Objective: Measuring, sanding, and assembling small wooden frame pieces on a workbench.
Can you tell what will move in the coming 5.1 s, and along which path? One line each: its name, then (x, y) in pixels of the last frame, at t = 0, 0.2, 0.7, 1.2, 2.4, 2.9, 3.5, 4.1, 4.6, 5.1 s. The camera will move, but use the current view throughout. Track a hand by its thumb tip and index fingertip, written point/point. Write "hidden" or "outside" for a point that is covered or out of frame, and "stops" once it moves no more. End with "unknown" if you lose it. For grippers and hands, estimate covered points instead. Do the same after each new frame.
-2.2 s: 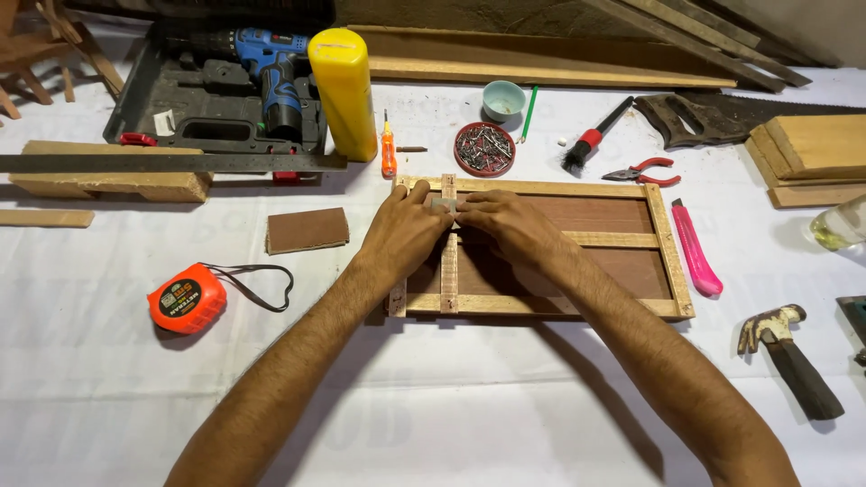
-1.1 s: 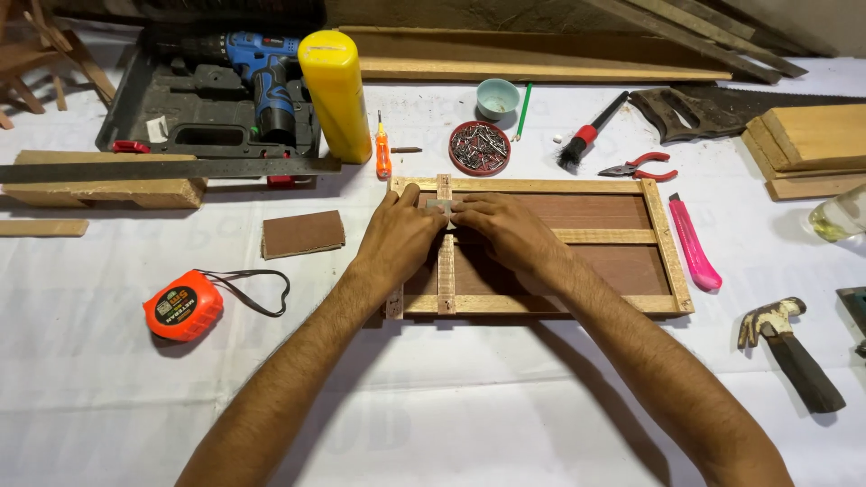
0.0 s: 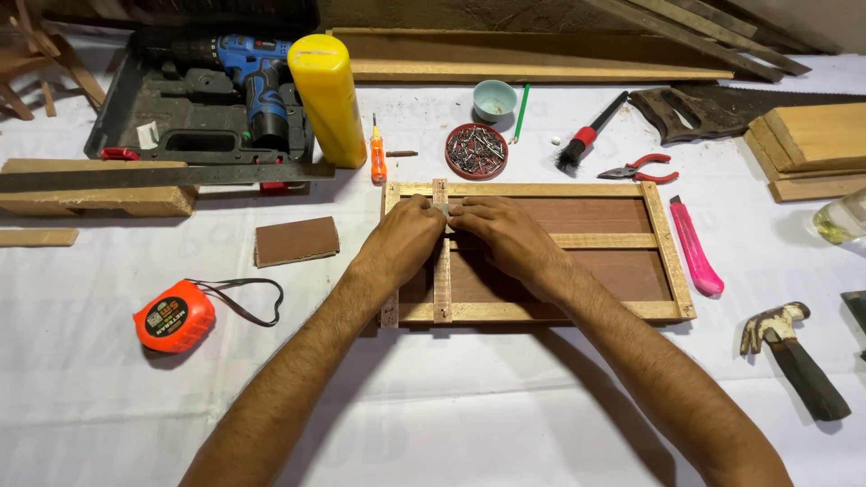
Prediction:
dark brown sandpaper with grey backing: (444, 214) (445, 235) (448, 257) (443, 221) (584, 212) (556, 209) (505, 213) (531, 228) (571, 222) (787, 228)
left hand: (423, 224)/(429, 222) (423, 245)/(427, 248) (423, 269)/(433, 261) (423, 235)/(430, 229) (538, 183)/(533, 187) (532, 194)/(520, 192) (482, 164)/(484, 180) (502, 179)/(505, 189) (543, 162)/(545, 172) (768, 219)/(741, 180)
right hand: (464, 236)/(453, 220) (468, 255)/(456, 240) (474, 277)/(458, 261) (460, 244)/(455, 226) (627, 173)/(602, 186) (579, 188)/(576, 187) (516, 222)/(520, 227) (566, 199)/(542, 223) (589, 212)/(573, 228) (797, 226)/(780, 230)

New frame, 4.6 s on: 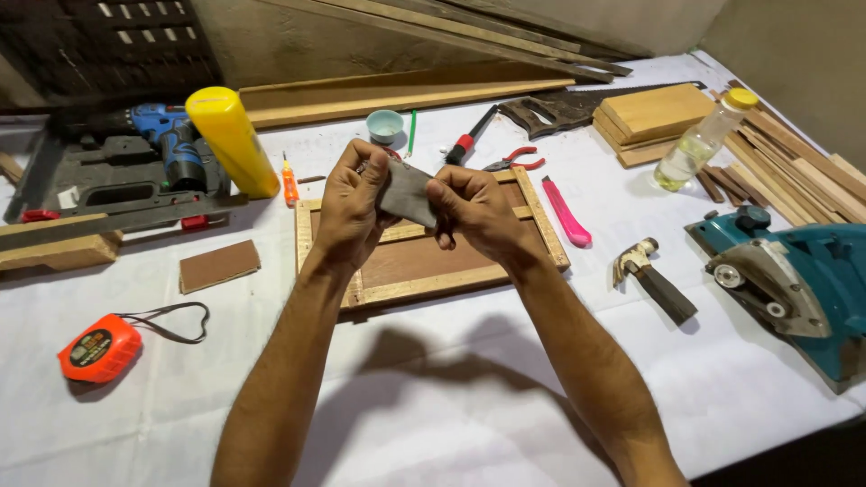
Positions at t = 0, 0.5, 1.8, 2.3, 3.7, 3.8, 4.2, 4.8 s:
dark brown sandpaper with grey backing: (409, 193) (580, 181) hidden (595, 211) stops
orange tape measure: (99, 350) (99, 350) (99, 350) (99, 350) (71, 354) (75, 356) (115, 343) (393, 232)
left hand: (378, 152)/(388, 161) (583, 176)/(560, 151) (530, 228)/(529, 202) (357, 268)/(346, 236) (107, 383)/(55, 356) (106, 381)/(51, 357) (144, 351)/(124, 323) (307, 234)/(304, 220)
right hand: (432, 188)/(428, 205) (600, 177)/(594, 183) (569, 179)/(585, 168) (393, 246)/(396, 226) (120, 368)/(110, 330) (115, 376)/(110, 336) (113, 380)/(57, 317) (375, 253)/(374, 227)

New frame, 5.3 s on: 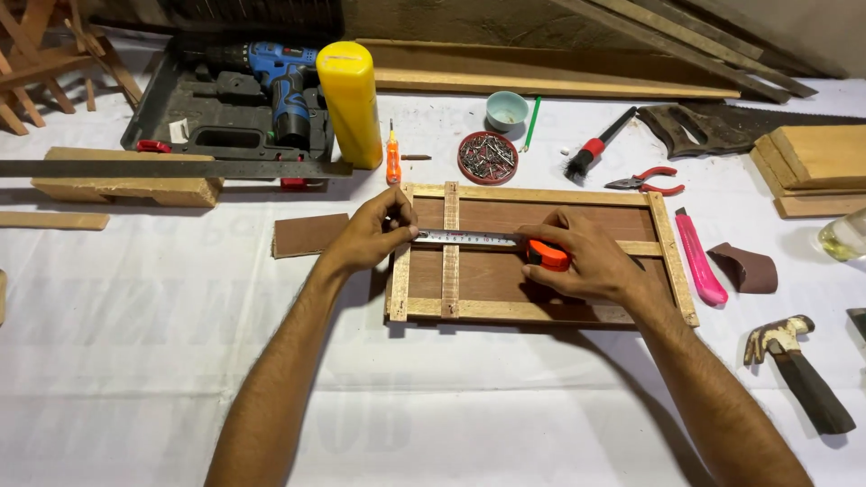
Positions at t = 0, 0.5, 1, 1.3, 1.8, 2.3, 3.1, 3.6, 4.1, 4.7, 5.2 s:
orange tape measure: (547, 254) (540, 256) (539, 257) (538, 258) (554, 303) (548, 305) (366, 294) (179, 318) (193, 325) (204, 319) (204, 319)
left hand: (418, 231)/(408, 224) (417, 228)/(406, 223) (414, 230)/(403, 228) (410, 234)/(405, 229) (411, 292)/(397, 284) (412, 299)/(393, 291) (347, 273)/(363, 267) (182, 301)/(173, 293) (197, 305)/(181, 285) (346, 252)/(337, 240) (332, 242)/(321, 203)
right hand: (529, 273)/(522, 235) (518, 272)/(515, 237) (519, 274)/(516, 237) (518, 273)/(514, 237) (531, 323)/(529, 290) (534, 327)/(529, 296) (358, 332)/(362, 261) (204, 351)/(192, 283) (245, 346)/(232, 284) (395, 279)/(401, 209) (454, 267)/(463, 214)

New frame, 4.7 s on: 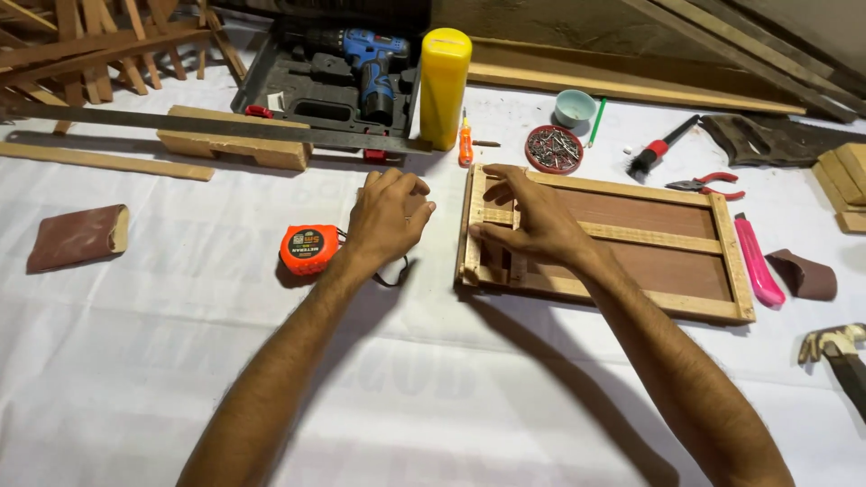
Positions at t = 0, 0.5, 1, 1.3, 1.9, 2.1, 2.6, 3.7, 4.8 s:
folded brown sandpaper with tan backing: (395, 194) (403, 191) (534, 190) (568, 166) (592, 174) (589, 154) (564, 175) (541, 188) (515, 193)
left hand: (430, 207)/(422, 195) (408, 202)/(403, 166) (531, 181)/(528, 165) (568, 167)/(541, 109) (582, 198)/(575, 167) (539, 146)/(512, 121) (542, 206)/(539, 169) (507, 195)/(527, 182) (496, 208)/(506, 209)
right hand: (475, 233)/(485, 171) (528, 229)/(539, 183) (564, 193)/(545, 165) (596, 183)/(592, 136) (599, 189)/(602, 160) (600, 193)/(605, 182) (591, 187)/(579, 173) (554, 202)/(543, 187) (537, 225)/(519, 203)

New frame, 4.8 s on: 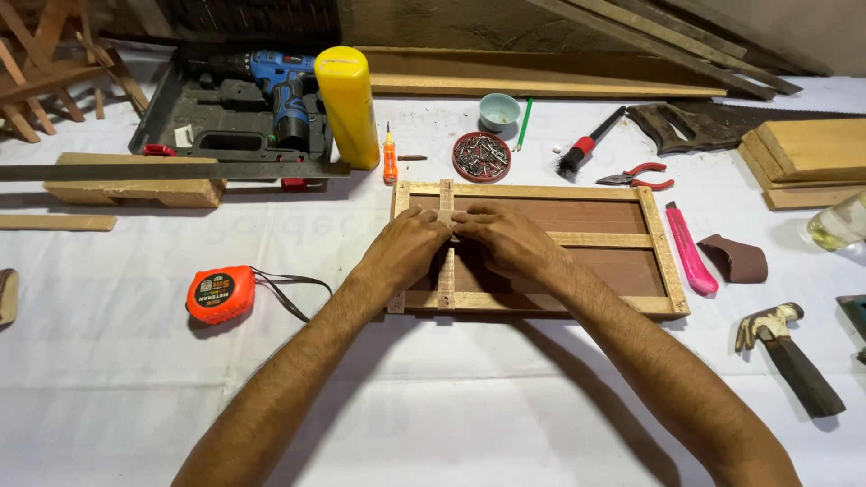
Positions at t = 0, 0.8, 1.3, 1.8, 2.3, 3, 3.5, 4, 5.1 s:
folded brown sandpaper with tan backing: (447, 221) (450, 215) (447, 238) (446, 226) (445, 213) (400, 234) (283, 225) (319, 227) (354, 241)
left hand: (430, 237)/(440, 237) (426, 227)/(437, 227) (427, 262)/(439, 251) (429, 241)/(436, 238) (427, 226)/(432, 229) (368, 212)/(367, 213) (271, 241)/(273, 227) (304, 250)/(293, 239) (784, 225)/(789, 195)
right hand: (476, 249)/(455, 228) (476, 238)/(450, 212) (473, 262)/(453, 242) (469, 254)/(453, 227) (472, 241)/(452, 213) (428, 226)/(407, 210) (314, 234)/(286, 229) (346, 251)/(334, 241) outside

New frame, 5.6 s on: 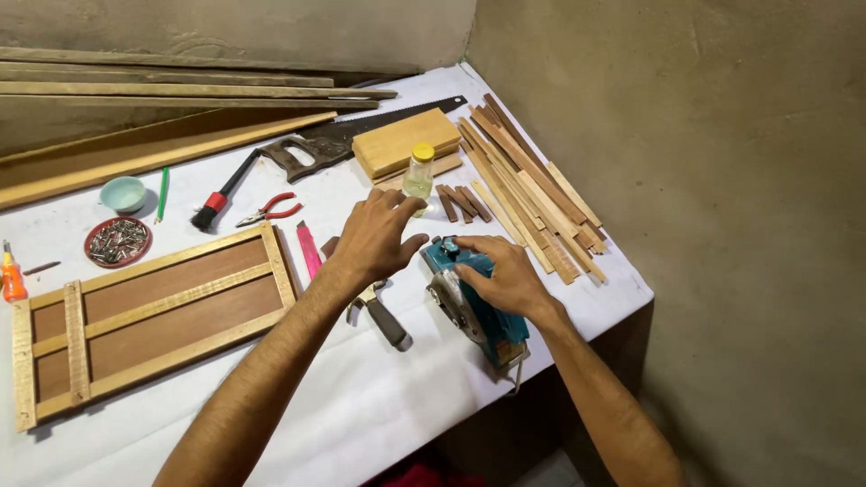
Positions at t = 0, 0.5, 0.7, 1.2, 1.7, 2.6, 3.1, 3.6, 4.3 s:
short light wooden strip: (497, 212) (497, 212) (497, 212) (498, 226) (529, 186) (557, 197) (498, 211) (367, 205) (328, 244)
left hand: (426, 240)/(420, 205) (471, 232)/(466, 204) (470, 230)/(465, 210) (475, 242)/(466, 224) (497, 184)/(491, 182) (510, 164)/(505, 176) (437, 179)/(439, 183) (356, 201)/(353, 194) (322, 220)/(321, 214)
right hand: (455, 271)/(456, 243) (511, 241)/(514, 227) (513, 228)/(520, 216) (499, 249)/(499, 245) (526, 209)/(519, 207) (558, 221)/(550, 230) (511, 225)/(506, 238) (392, 234)/(386, 234) (341, 239)/(336, 248)

